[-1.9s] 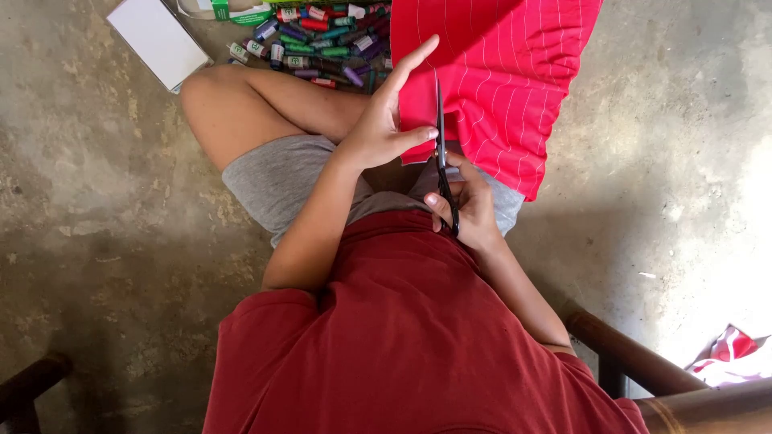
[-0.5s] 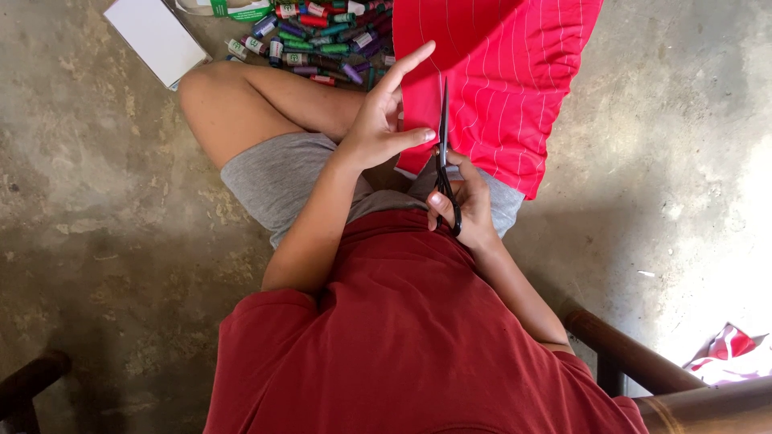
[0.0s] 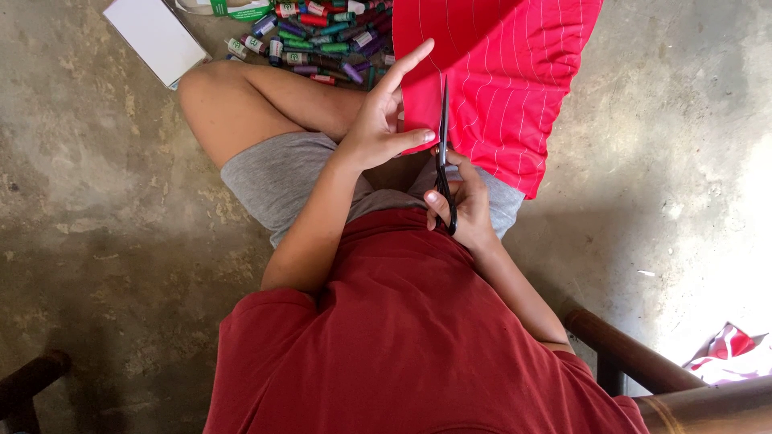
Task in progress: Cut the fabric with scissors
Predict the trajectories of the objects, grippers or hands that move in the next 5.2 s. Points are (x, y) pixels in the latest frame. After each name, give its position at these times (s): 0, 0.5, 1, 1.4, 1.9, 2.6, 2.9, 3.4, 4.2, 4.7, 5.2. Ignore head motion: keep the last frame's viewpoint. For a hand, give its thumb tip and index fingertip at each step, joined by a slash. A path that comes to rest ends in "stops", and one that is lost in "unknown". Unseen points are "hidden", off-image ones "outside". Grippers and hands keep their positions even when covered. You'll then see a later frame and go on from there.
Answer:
black scissors: (443, 160) (442, 158) (436, 157) (487, 138) (463, 157) (444, 164) stops
left hand: (438, 130)/(430, 47) (438, 132)/(430, 49) (418, 133)/(430, 56) (382, 150)/(389, 153) (420, 72)/(434, 59) (417, 82)/(426, 45) (427, 103)/(422, 46) (445, 122)/(422, 49) (443, 129)/(417, 57) (439, 129)/(420, 62) (414, 79)/(447, 63)
right hand: (427, 191)/(436, 155) (423, 192)/(439, 153) (422, 194)/(432, 158) (471, 172)/(484, 138) (454, 198)/(457, 155) (450, 191)/(433, 159) (439, 192)/(434, 156) (436, 191)/(442, 153) (431, 191)/(444, 155) (429, 195)/(445, 155) (433, 198)/(440, 155)

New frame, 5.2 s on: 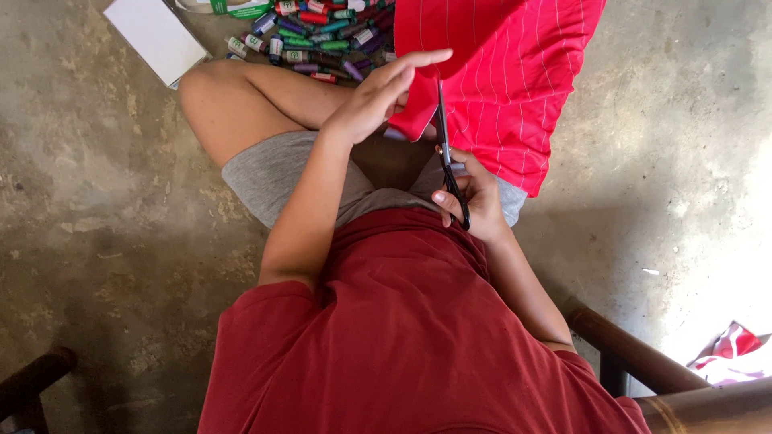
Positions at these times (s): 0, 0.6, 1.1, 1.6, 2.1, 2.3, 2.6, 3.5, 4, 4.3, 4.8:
black scissors: (446, 157) (445, 157) (447, 157) (448, 155) (448, 154) (447, 155) (447, 155) (445, 153) (445, 152) (472, 167) (516, 127)
left hand: (413, 73)/(447, 56) (437, 99)/(444, 59) (444, 113)/(446, 54) (449, 114)/(445, 48) (448, 115)/(446, 51) (448, 118)/(447, 51) (448, 119)/(444, 50) (444, 122)/(443, 54) (435, 114)/(429, 42) (419, 91)/(412, 24) (402, 86)/(411, 84)
right hand: (434, 194)/(440, 150) (438, 194)/(439, 150) (440, 193)/(441, 149) (430, 193)/(446, 150) (429, 190)/(446, 150) (428, 191)/(446, 151) (427, 190)/(445, 151) (424, 189)/(443, 152) (428, 189)/(443, 151) (463, 195)/(465, 151) (529, 160)/(528, 129)

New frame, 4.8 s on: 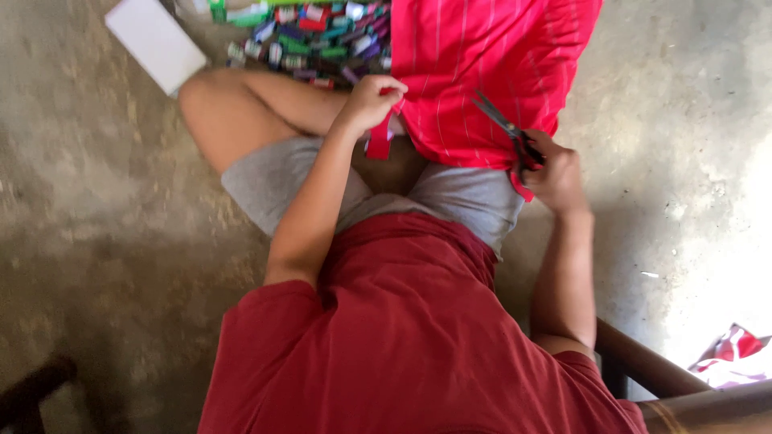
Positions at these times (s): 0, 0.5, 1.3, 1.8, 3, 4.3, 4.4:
black scissors: (511, 131) (645, 147) (497, 157) (480, 168) (460, 166) stops
red pinstriped fabric: (487, 75) (523, 92) (538, 86) (535, 84) (521, 89) stops
left hand: (399, 91)/(408, 90) (439, 140)/(459, 110) (463, 88)/(469, 50) (463, 93)/(468, 49) (456, 129)/(448, 58) (452, 134)/(443, 62) (452, 135)/(443, 64)
right hand: (525, 163)/(523, 134) (646, 187)/(639, 158) (516, 196)/(484, 150) (491, 208)/(469, 163) (452, 213)/(460, 158) (446, 210)/(457, 156) (446, 210)/(458, 157)

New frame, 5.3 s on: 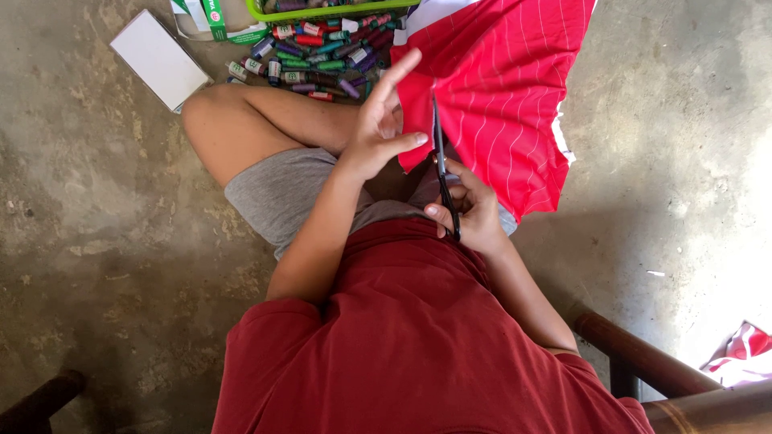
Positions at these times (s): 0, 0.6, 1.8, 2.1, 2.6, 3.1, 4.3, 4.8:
black scissors: (442, 166) (429, 185) (448, 173) (443, 175) (449, 175) stops
left hand: (428, 135)/(413, 58) (402, 119)/(403, 118) (423, 109)/(421, 57) (420, 112)/(420, 53) (438, 133)/(431, 62) (442, 144)/(436, 70) (442, 145)/(438, 75) (434, 151)/(437, 82)
right hand: (428, 209)/(439, 160) (427, 208)/(432, 190) (455, 204)/(437, 170) (448, 209)/(434, 172) (442, 215)/(441, 167) (441, 218)/(448, 169) (434, 212)/(448, 165) (440, 222)/(445, 171)

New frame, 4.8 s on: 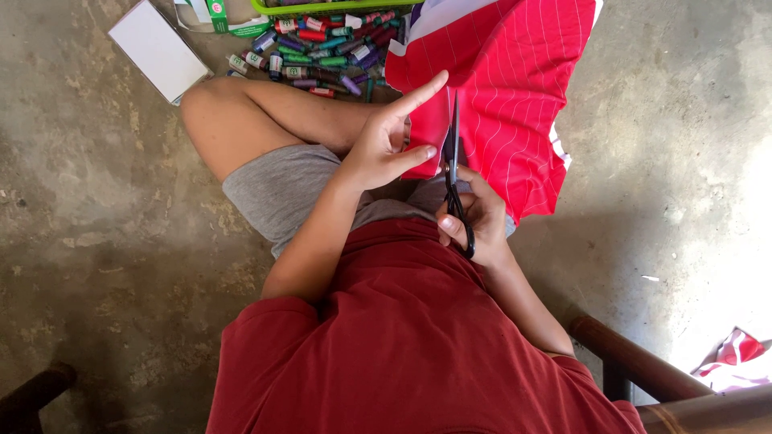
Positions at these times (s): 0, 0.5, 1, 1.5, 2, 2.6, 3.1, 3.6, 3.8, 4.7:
left hand: (438, 148)/(443, 78) (442, 150)/(444, 79) (441, 151)/(444, 78) (442, 155)/(442, 82) (441, 155)/(440, 84) (428, 153)/(430, 78) (421, 156)/(431, 79) stops
right hand: (442, 219)/(448, 169) (435, 214)/(449, 165) (435, 217)/(448, 165) (436, 218)/(446, 166) (432, 215)/(446, 166) (439, 219)/(441, 168) (429, 220)/(439, 170) (429, 219)/(440, 169) (428, 218)/(440, 170) (420, 214)/(439, 169)

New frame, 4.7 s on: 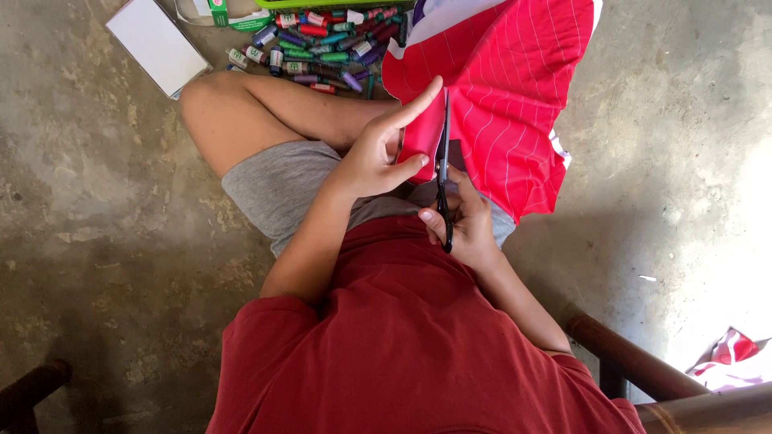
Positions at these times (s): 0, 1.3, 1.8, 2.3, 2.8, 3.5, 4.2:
black scissors: (443, 174) (462, 207) (493, 142) (644, 141) (700, 142) (517, 166) (465, 169)
red pinstriped fabric: (498, 93) (491, 98) (500, 96) (529, 82) (527, 88) (557, 81) (543, 94)
left hand: (426, 157)/(438, 83) (400, 112)/(403, 79) (412, 100)/(423, 84) (439, 81)/(468, 59) (457, 109)/(470, 95) (469, 84)/(488, 45) (450, 80)/(471, 32)
right hand: (421, 211)/(441, 167) (464, 237)/(457, 205) (475, 177)/(495, 133) (595, 172)/(633, 138) (653, 182)/(687, 144) (526, 222)/(501, 163) (467, 217)/(459, 172)

